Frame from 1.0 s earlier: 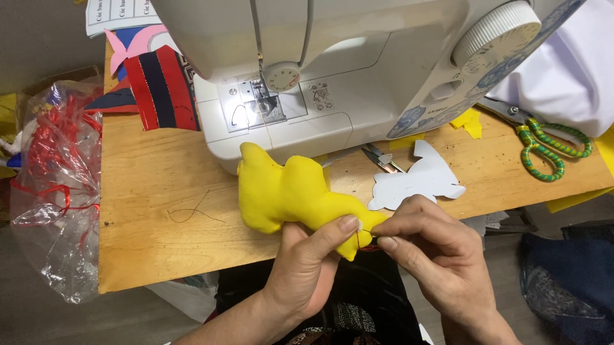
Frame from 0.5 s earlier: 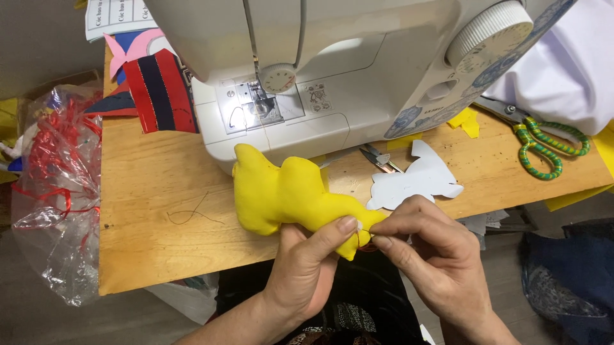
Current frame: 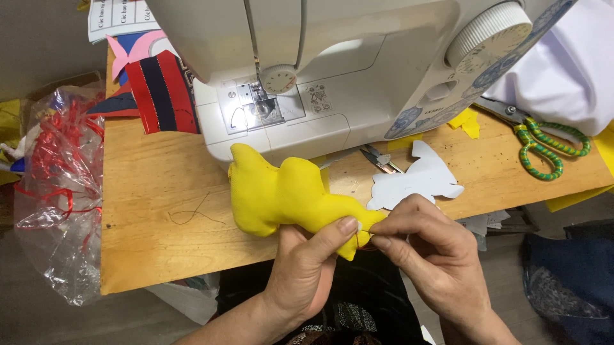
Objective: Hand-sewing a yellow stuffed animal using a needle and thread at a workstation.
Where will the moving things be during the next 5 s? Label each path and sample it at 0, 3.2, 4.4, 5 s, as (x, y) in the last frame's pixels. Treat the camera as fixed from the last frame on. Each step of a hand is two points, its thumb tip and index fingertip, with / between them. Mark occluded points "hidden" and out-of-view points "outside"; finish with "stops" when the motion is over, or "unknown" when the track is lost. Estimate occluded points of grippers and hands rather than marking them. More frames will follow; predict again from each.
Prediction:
sewing needle with red thread: (367, 232) (477, 272) (368, 240) (372, 239)
left hand: (354, 221)/(344, 189) (340, 205)/(329, 188) (355, 234)/(343, 201) (359, 235)/(349, 203)
right hand: (376, 242)/(373, 235) (562, 251)/(560, 241) (398, 240)/(379, 233) (400, 241)/(382, 234)

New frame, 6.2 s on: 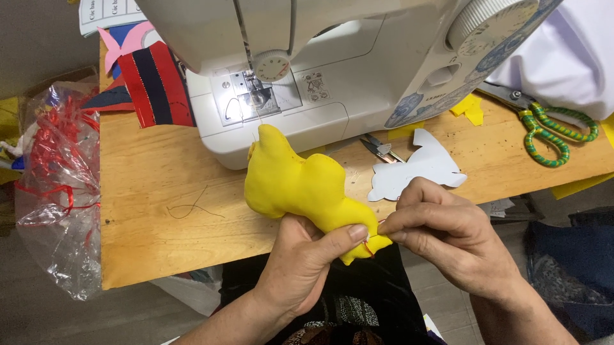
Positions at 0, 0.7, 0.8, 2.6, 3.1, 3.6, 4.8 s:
yellow stuffed animal: (311, 193) (312, 188) (312, 189) (296, 184) (292, 183) (295, 184) (302, 183)
sewing needle with red thread: (375, 236) (375, 238) (376, 239) hidden hidden (478, 227) (369, 246)
left hand: (364, 230)/(356, 194) (365, 233)/(360, 205) (367, 234)/(359, 201) (345, 218)/(335, 191) (341, 217)/(329, 189) (348, 222)/(336, 193) (356, 223)/(350, 202)

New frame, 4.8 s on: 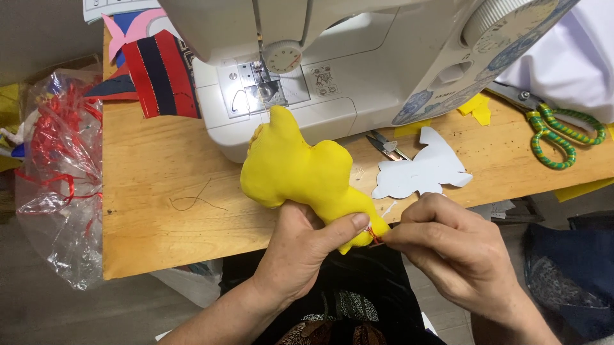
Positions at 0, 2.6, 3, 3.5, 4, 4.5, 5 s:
yellow stuffed animal: (311, 177) (312, 177) (309, 178) (306, 176) (331, 182) (348, 183) (355, 188)
sewing needle with red thread: (378, 242) (499, 235) (361, 249) (354, 243) (386, 235) (382, 229) (361, 235)
left hand: (366, 219)/(359, 198) (361, 220)/(362, 204) (360, 220)/(359, 201) (359, 215)/(354, 195) (364, 229)/(366, 212) (359, 232)/(368, 210) (339, 214)/(342, 206)
right hand: (396, 243)/(385, 236) (601, 228)/(580, 209) (380, 248)/(372, 242) (371, 242)/(364, 237) (402, 240)/(402, 240) (395, 231)/(395, 229) (368, 237)/(367, 235)

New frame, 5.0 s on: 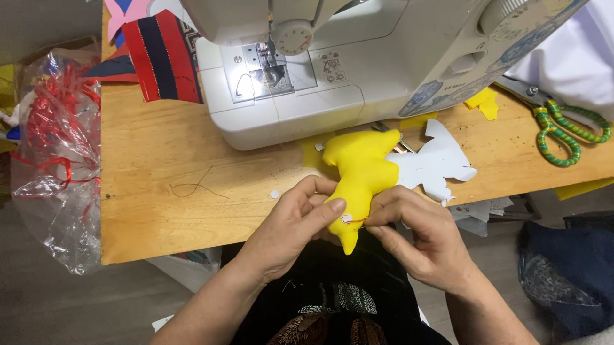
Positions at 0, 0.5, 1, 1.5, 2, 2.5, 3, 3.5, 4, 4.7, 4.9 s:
yellow stuffed animal: (360, 179) (366, 178) (370, 172) (373, 177) (373, 175) (376, 175) (375, 173) (378, 174) (381, 171) stops
sewing needle with red thread: (365, 226) (371, 256) (401, 243) (373, 232) (372, 230) (372, 231) (372, 229) (373, 231) stops
left hand: (342, 204)/(345, 197) (352, 218)/(345, 192) (356, 222)/(347, 189) (357, 223)/(349, 192) (358, 222)/(350, 191) (360, 220)/(351, 189) (360, 218)/(352, 189) (360, 220)/(353, 191) (365, 222)/(356, 190) stops
right hand: (371, 229)/(371, 226) (386, 254)/(383, 258) (412, 245)/(407, 240) (387, 235)/(382, 228) (386, 233)/(382, 227) (385, 236)/(380, 230) (383, 235)/(378, 228) (386, 237)/(380, 232) (387, 237)/(382, 231) (392, 237)/(389, 236) (390, 235)/(385, 230)

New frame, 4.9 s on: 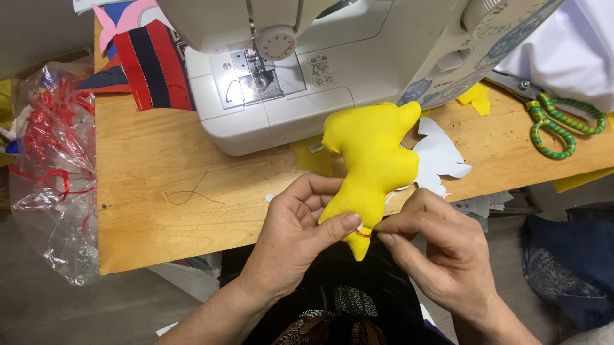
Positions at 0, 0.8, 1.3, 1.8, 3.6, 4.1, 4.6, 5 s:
yellow stuffed animal: (370, 170) (373, 170) (374, 168) (366, 167) (354, 167) (355, 174) (372, 178) (369, 190)
sewing needle with red thread: (369, 230) (371, 232) (370, 235) (367, 232) hidden hidden (505, 223) (365, 231)
left hand: (357, 220)/(348, 190) (360, 222)/(350, 192) (360, 225)/(350, 195) (362, 223)/(345, 192) (350, 218)/(333, 193) (349, 217)/(334, 193) (344, 219)/(345, 184) (340, 220)/(353, 209)

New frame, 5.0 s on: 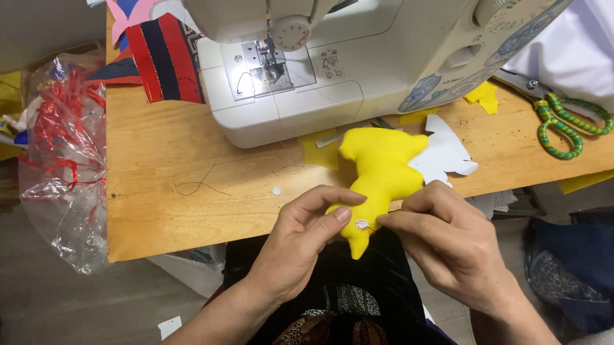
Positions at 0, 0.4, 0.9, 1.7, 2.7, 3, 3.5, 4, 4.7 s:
sewing needle with red thread: (373, 223) (375, 222) (375, 221) (376, 228) (384, 229) (383, 229) (382, 230) (382, 232) (382, 225)
left hand: (349, 212)/(361, 201) (361, 222)/(356, 203) (362, 222)/(360, 204) (366, 224)/(367, 207) (371, 226)/(373, 208) (371, 226)/(373, 208) (370, 227)/(373, 209) (373, 230)/(376, 210) (372, 227)/(372, 203)
right hand: (400, 225)/(383, 218) (402, 223)/(384, 218) (402, 222)/(384, 217) (395, 230)/(383, 223) (404, 229)/(394, 228) (402, 229)/(391, 228) (404, 228)/(390, 229) (402, 229)/(390, 230) (393, 224)/(397, 216)

